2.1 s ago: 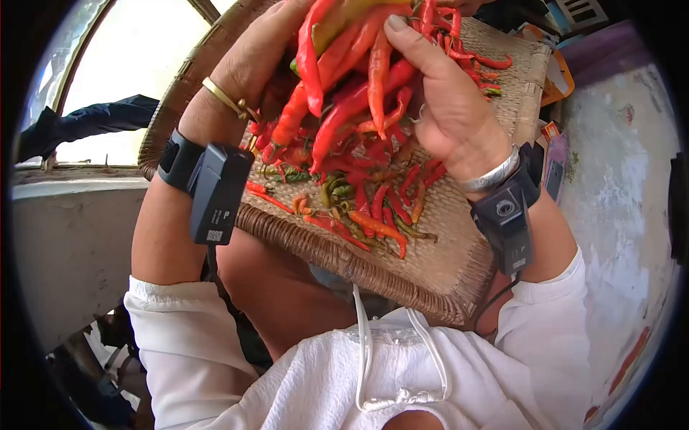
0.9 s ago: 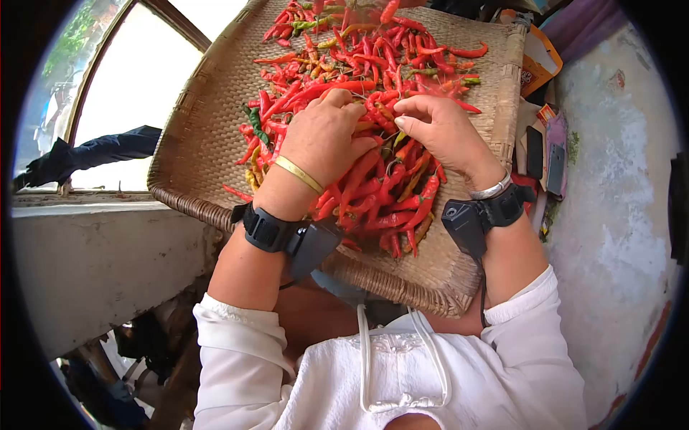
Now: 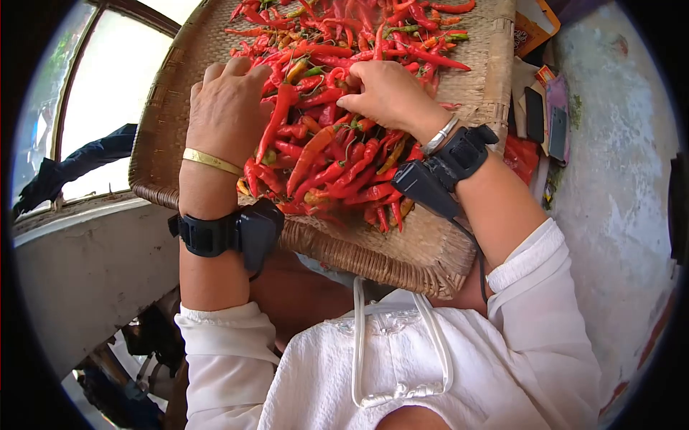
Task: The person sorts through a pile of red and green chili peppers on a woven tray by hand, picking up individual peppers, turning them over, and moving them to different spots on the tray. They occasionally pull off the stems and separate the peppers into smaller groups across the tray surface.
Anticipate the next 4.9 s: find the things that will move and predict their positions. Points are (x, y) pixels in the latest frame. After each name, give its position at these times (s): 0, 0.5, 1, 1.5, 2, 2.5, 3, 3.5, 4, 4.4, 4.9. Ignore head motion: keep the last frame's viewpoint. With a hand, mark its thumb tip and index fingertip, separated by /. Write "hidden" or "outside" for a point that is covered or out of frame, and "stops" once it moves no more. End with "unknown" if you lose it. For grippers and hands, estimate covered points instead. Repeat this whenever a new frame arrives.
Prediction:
curved red chili pepper: hidden (342, 75) (336, 63) (412, 15) hidden hidden hidden hidden hidden hidden hidden
long yellow-orange chili pepper: hidden hidden hidden (300, 92) (321, 94) (266, 11) hidden hidden hidden hidden hidden
plump red chili pepper: hidden hidden hidden hidden hidden hidden (342, 79) (236, 0) hidden hidden hidden
bright red chili pepper: hidden hidden hidden hidden hidden hidden hidden hidden (315, 54) (269, 9) (250, 2)
broad orange-red chili pepper: (312, 154) (312, 154) (312, 154) (312, 154) (312, 154) (312, 154) (312, 154) (312, 154) (315, 180) (322, 184) (353, 84)
left hand: (260, 90)/(264, 59) (336, 81)/(341, 58) (314, 58)/(313, 47) (251, 38)/(257, 27) (262, 35)/(275, 20) (256, 18)/(276, 20) (331, 105)/(318, 93) (246, 9)/(260, 4) (300, 68)/(294, 61) (239, 18)/(240, 23) (347, 90)/(357, 101)
right hand: (343, 100)/(359, 86) (354, 83)/(359, 76) (339, 84)/(341, 74) outside/(395, 1) (327, 126)/(329, 127) (362, 90)/(371, 81) (361, 120)/(376, 109) (329, 166)/(354, 150) (341, 179)/(353, 166) (370, 181)/(379, 173) (388, 71)/(391, 88)

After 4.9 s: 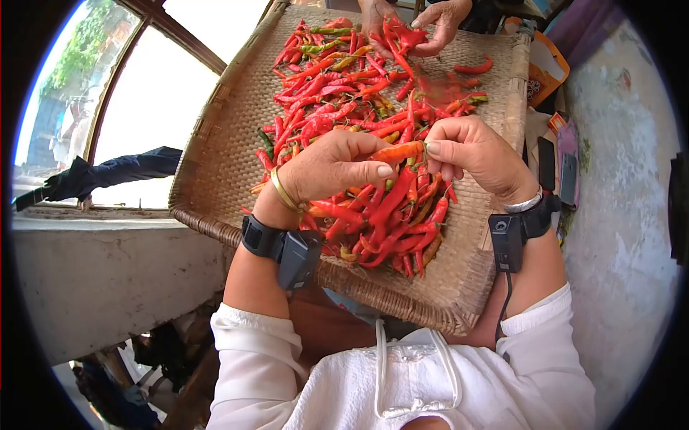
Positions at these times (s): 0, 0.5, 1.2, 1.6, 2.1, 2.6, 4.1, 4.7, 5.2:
broad orange-red chili pepper: (396, 154) (304, 75) hidden hidden hidden hidden hidden hidden hidden
red chili pepper: hidden hidden hidden (321, 134) (282, 84) hidden hidden hidden hidden
left hand: (393, 160)/(397, 167) (298, 81)/(310, 79) (324, 121)/(317, 106) (327, 139)/(316, 133) (288, 93)/(296, 89) (337, 151)/(327, 152) (370, 153)/(361, 146) (381, 138)/(374, 132) (396, 136)/(389, 128)
right hand: (425, 146)/(426, 158) (399, 176)/(398, 153) (386, 198)/(396, 183) (387, 210)/(399, 194) (383, 189)/(384, 167) (386, 169)/(393, 164) (451, 77)/(441, 82) (403, 122)/(396, 124) (403, 154)/(412, 162)

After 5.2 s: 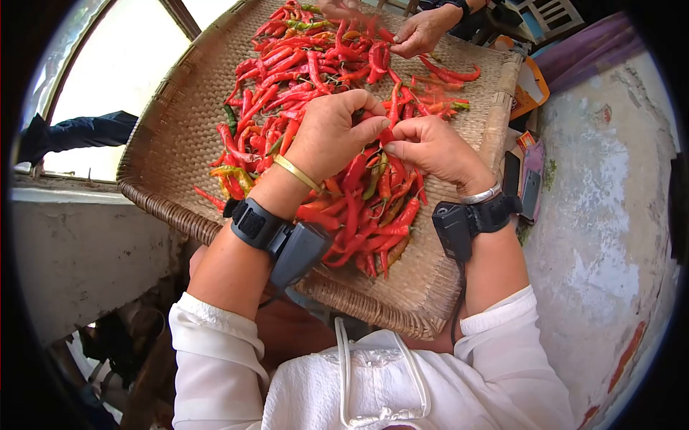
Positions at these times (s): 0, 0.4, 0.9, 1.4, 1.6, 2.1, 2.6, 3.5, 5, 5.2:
slender red chili pepper: (388, 131) (409, 81) hidden hidden hidden hidden hidden hidden hidden hidden
yellow-green chili pepper: (366, 132) (366, 132) (373, 137) (385, 91) (405, 102) (407, 89) (407, 89) (407, 89) hidden hidden
tapered red chili pepper: hidden (419, 170) (419, 170) (419, 170) (419, 170) (420, 168) (432, 132) hidden hidden hidden
plump orange chili pepper: hidden hidden hidden hidden hidden (360, 132) (365, 127) (376, 116) hidden hidden
left hand: (384, 127)/(376, 117) (351, 150)/(342, 143) (341, 145)/(340, 141) (372, 120)/(368, 123) (378, 128)/(374, 132) (353, 145)/(338, 136) (357, 142)/(349, 138) (356, 123)/(347, 118) (354, 164)/(346, 164) (350, 172)/(341, 169)
right hand: (387, 147)/(394, 157) (433, 90)/(422, 96) (402, 131)/(394, 119) (401, 111)/(390, 96) (400, 111)/(392, 111) (422, 140)/(435, 140) (431, 116)/(437, 119) (387, 116)/(387, 98) (408, 92)/(405, 94) (412, 141)/(406, 131)

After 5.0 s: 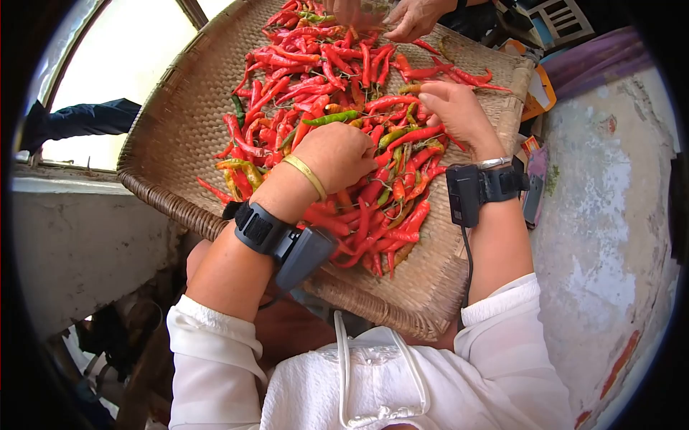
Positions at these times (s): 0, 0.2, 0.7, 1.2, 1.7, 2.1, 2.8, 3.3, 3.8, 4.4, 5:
bright green chili pepper: (332, 118) (332, 118) (332, 118) (345, 118) (349, 99) (386, 110) hidden hidden hidden hidden hidden
long red chili pepper: (415, 137) (404, 139) (436, 53) hidden hidden hidden hidden hidden hidden hidden hidden
straight red chili pepper: (392, 102) (392, 102) (392, 102) (392, 102) (392, 102) (392, 102) (388, 108) (397, 95) (411, 78) hidden hidden
left hand: (367, 163)/(358, 162) (363, 170)/(353, 167) (378, 199)/(372, 185) (331, 130)/(322, 121) (331, 105)/(332, 99) (355, 125)/(347, 116) (336, 141)/(334, 141) (347, 140)/(336, 134) (350, 122)/(333, 126) (341, 117)/(335, 109) (329, 131)/(322, 123)
right hand: (424, 92)/(420, 94) (424, 141)/(418, 131) (449, 67)/(444, 64) (400, 131)/(401, 122) (394, 95)/(389, 94) (408, 88)/(402, 87) (404, 116)/(405, 104) (420, 93)/(409, 90) (426, 104)/(411, 96) (411, 91)/(405, 86) (361, 79)/(360, 54)

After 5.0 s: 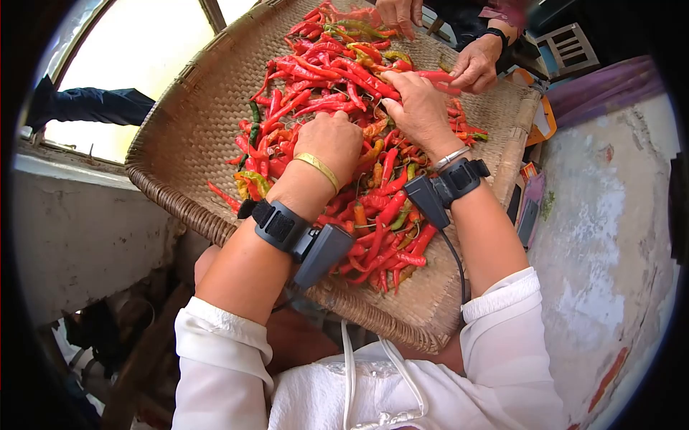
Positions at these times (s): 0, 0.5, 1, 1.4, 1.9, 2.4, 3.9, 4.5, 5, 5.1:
glossy red chili pepper: (428, 76) (398, 49) (412, 69) (426, 88) hidden hidden hidden hidden hidden hidden
long red chili pepper: hidden hidden (389, 207) (389, 207) (389, 207) (424, 193) hidden hidden hidden hidden
slender red chili pepper: hidden hidden hidden hidden hidden hidden (406, 168) (464, 86) hidden hidden
large red chili pepper: hidden hidden hidden hidden hidden hidden hidden (382, 166) (362, 130) (348, 121)
thick red chili pepper: hidden hidden hidden hidden hidden hidden hidden (412, 186) (397, 173) (397, 173)
left hand: (349, 149)/(342, 140) (347, 144)/(345, 142) (346, 148)/(343, 143) (346, 149)/(343, 144) (359, 157)/(352, 153) (361, 172)/(357, 163) (396, 184)/(400, 159) (380, 155)/(374, 145) (370, 134)/(352, 131) (359, 107)/(344, 115)
right hand: (384, 102)/(386, 77) (408, 65)/(404, 57) (408, 93)/(405, 88) (430, 74)/(433, 68) (418, 205)/(414, 184) (450, 169)/(445, 170) (414, 158)/(411, 143) (507, 111)/(499, 86) (412, 182)/(409, 160) (403, 190)/(400, 172)

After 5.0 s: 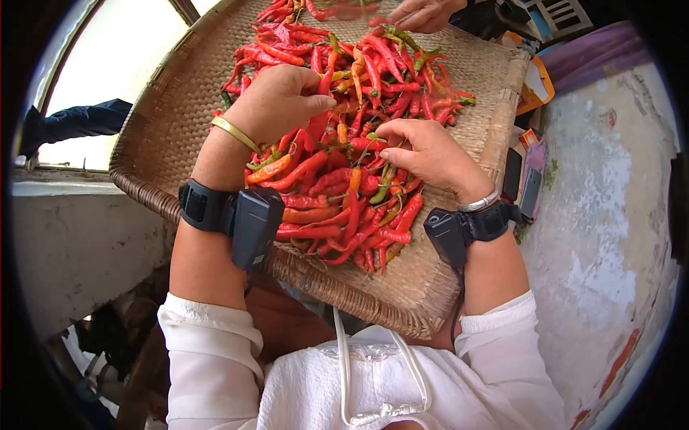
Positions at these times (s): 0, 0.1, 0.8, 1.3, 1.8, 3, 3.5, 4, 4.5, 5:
large red chili pepper: (322, 102) (303, 94) hidden hidden hidden hidden hidden hidden hidden hidden
thick red chili pepper: (368, 144) (369, 144) (375, 156) (384, 120) (392, 84) (392, 78) hidden hidden hidden hidden
small red chili pepper: hidden hidden hidden hidden hidden hidden hidden hidden (350, 169) (359, 122)
left hand: (330, 104)/(312, 104) (312, 78)/(300, 89) (343, 66)/(336, 50) (346, 133)/(343, 124) (357, 103)/(352, 88) (332, 157)/(321, 149) (333, 166)/(324, 165) (351, 170)/(333, 169) (342, 173)/(340, 168) (343, 126)/(340, 121)
right hand: (385, 151)/(381, 129) (377, 162)/(373, 143) (400, 163)/(402, 165) (381, 115)/(378, 81) (409, 78)/(407, 77) (413, 102)/(415, 109) (403, 94)/(398, 84) (399, 97)/(402, 80) (412, 78)/(418, 54) (365, 131)/(356, 133)

